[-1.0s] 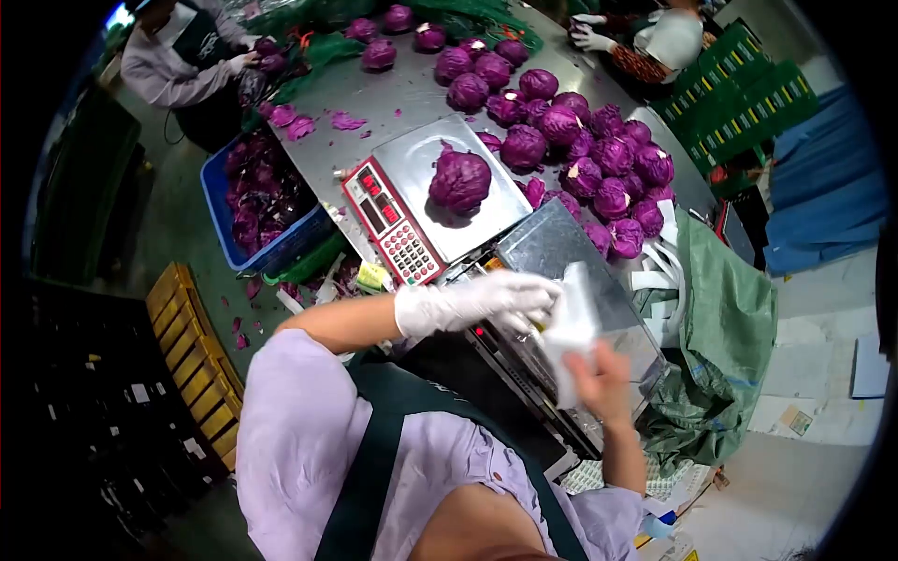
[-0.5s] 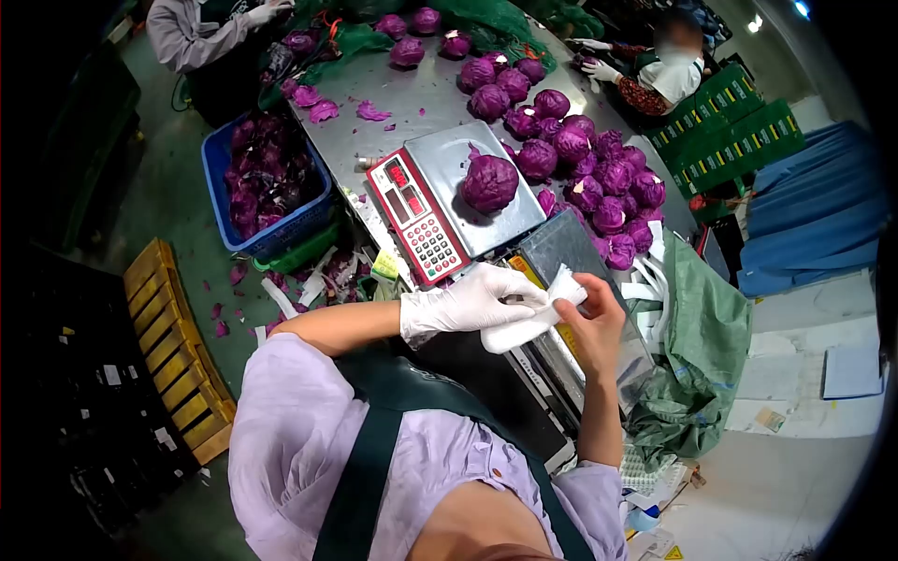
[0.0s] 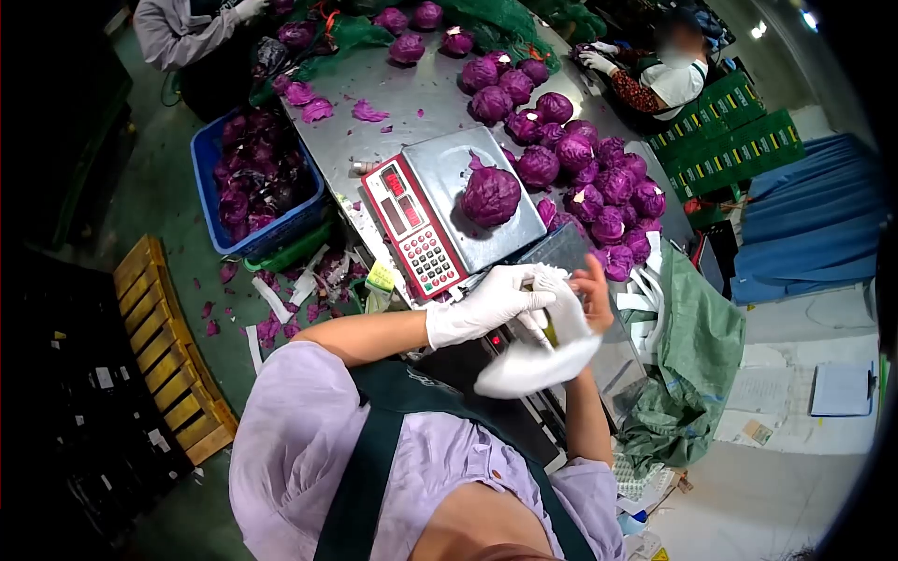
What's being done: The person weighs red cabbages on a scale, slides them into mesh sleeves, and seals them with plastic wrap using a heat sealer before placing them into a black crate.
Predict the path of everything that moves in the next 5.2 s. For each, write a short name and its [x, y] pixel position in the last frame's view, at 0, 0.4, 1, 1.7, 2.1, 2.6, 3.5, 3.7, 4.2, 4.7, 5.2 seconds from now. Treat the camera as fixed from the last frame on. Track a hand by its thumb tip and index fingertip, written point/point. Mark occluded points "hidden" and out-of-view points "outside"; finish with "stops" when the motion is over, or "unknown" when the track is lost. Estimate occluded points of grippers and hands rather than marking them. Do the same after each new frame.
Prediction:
white foam mesh sleeve: [550, 358] [543, 290] [570, 232] [587, 227] [530, 332] [505, 303] [524, 241] [470, 219] [475, 189] [467, 179] [476, 181]
smaller red cabbage: [491, 105] [491, 105] [496, 100] [462, 150] [455, 151] [455, 151] [455, 151] [455, 151] [455, 151] [440, 153] [442, 169]
left hand: [549, 302]/[558, 283] [542, 230]/[549, 236] [505, 116]/[485, 82] [459, 172]/[465, 121] [547, 276]/[563, 256] [503, 303]/[514, 285] [467, 238]/[451, 231] [422, 174]/[421, 168] [431, 129]/[423, 139] [429, 128]/[441, 135] [464, 157]/[468, 158]
right hand: [563, 285]/[571, 280] [574, 274]/[573, 258] [595, 249]/[600, 257] [614, 245]/[615, 252] [588, 323]/[601, 309] [526, 327]/[516, 310] [588, 224]/[587, 231] [530, 237]/[528, 240] [535, 214]/[536, 230] [530, 185]/[505, 181] [515, 166]/[505, 162]

